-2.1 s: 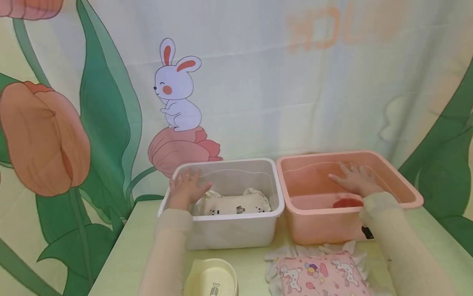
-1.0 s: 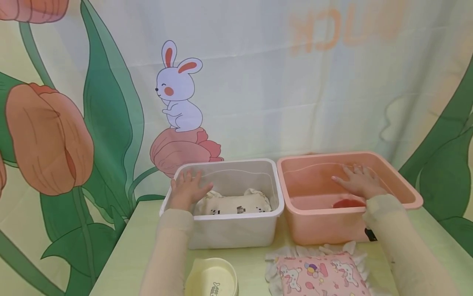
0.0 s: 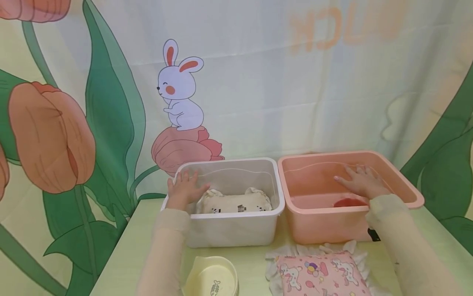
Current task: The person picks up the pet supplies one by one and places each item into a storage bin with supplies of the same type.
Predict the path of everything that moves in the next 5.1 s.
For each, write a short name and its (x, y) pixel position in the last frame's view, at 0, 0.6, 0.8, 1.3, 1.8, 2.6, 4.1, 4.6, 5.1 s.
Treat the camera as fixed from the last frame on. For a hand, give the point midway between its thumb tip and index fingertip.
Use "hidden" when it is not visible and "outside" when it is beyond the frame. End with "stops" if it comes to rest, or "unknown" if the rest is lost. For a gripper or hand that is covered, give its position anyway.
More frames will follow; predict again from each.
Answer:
right hand: (322, 169) (322, 170) (321, 170) (319, 169) (317, 170) (316, 173) (314, 181) unknown

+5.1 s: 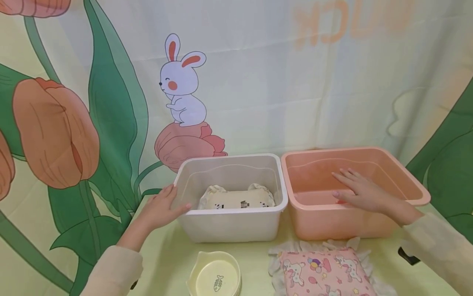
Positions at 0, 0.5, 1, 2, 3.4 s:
right hand: (317, 180) (316, 183) (311, 186) (302, 195) (298, 216)

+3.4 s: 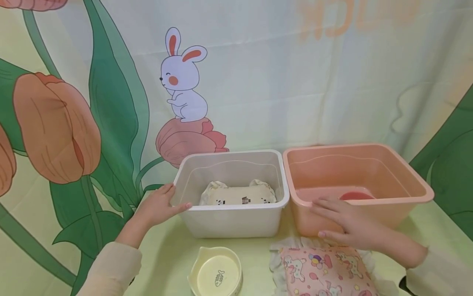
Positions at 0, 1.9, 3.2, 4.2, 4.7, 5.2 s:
right hand: (299, 213) (297, 232) (305, 242) (311, 247) stops

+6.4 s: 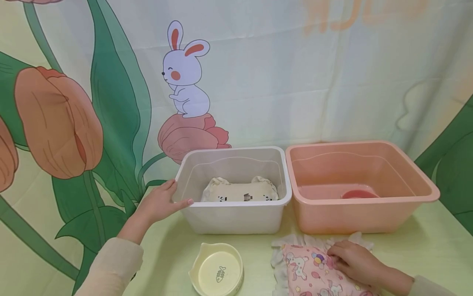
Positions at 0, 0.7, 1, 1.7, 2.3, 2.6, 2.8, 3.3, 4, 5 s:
pink cartoon pillow with white ruffles: (326, 273) (326, 273) (325, 272) (322, 273) (322, 273) (322, 273) (322, 273) (322, 273) (319, 270) (316, 268)
right hand: (314, 248) (315, 249) (313, 246) (311, 246) (314, 245) (313, 246) (313, 247) (315, 249) (313, 242) (309, 238)

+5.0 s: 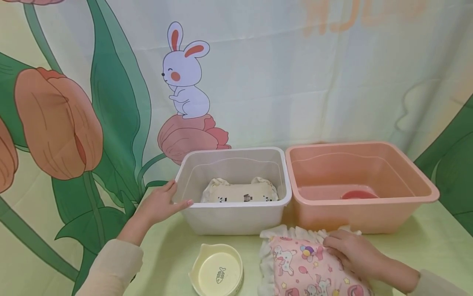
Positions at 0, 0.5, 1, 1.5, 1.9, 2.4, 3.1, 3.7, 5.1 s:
pink cartoon pillow with white ruffles: (316, 269) (313, 267) (312, 267) (309, 264) (307, 262) (305, 261) (303, 258) (300, 255) (286, 239)
right hand: (309, 238) (307, 236) (305, 235) (303, 233) (302, 232) (300, 230) (297, 225) (295, 223) (285, 209)

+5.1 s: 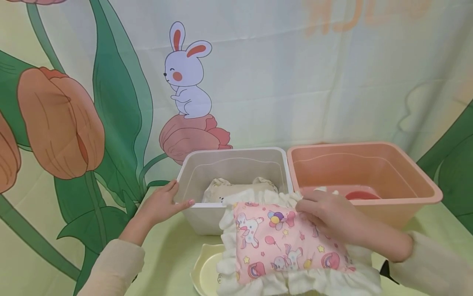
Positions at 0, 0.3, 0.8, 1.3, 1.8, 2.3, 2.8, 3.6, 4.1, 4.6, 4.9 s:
pink cartoon pillow with white ruffles: (288, 240) (286, 236) (280, 224) (273, 219) (268, 209) (263, 202) (259, 197) (254, 185) (251, 180) (248, 177) (248, 177)
right hand: (287, 209) (285, 204) (281, 195) (273, 191) (269, 183) (265, 177) (262, 173) (258, 163) (256, 159) (253, 158) (252, 157)

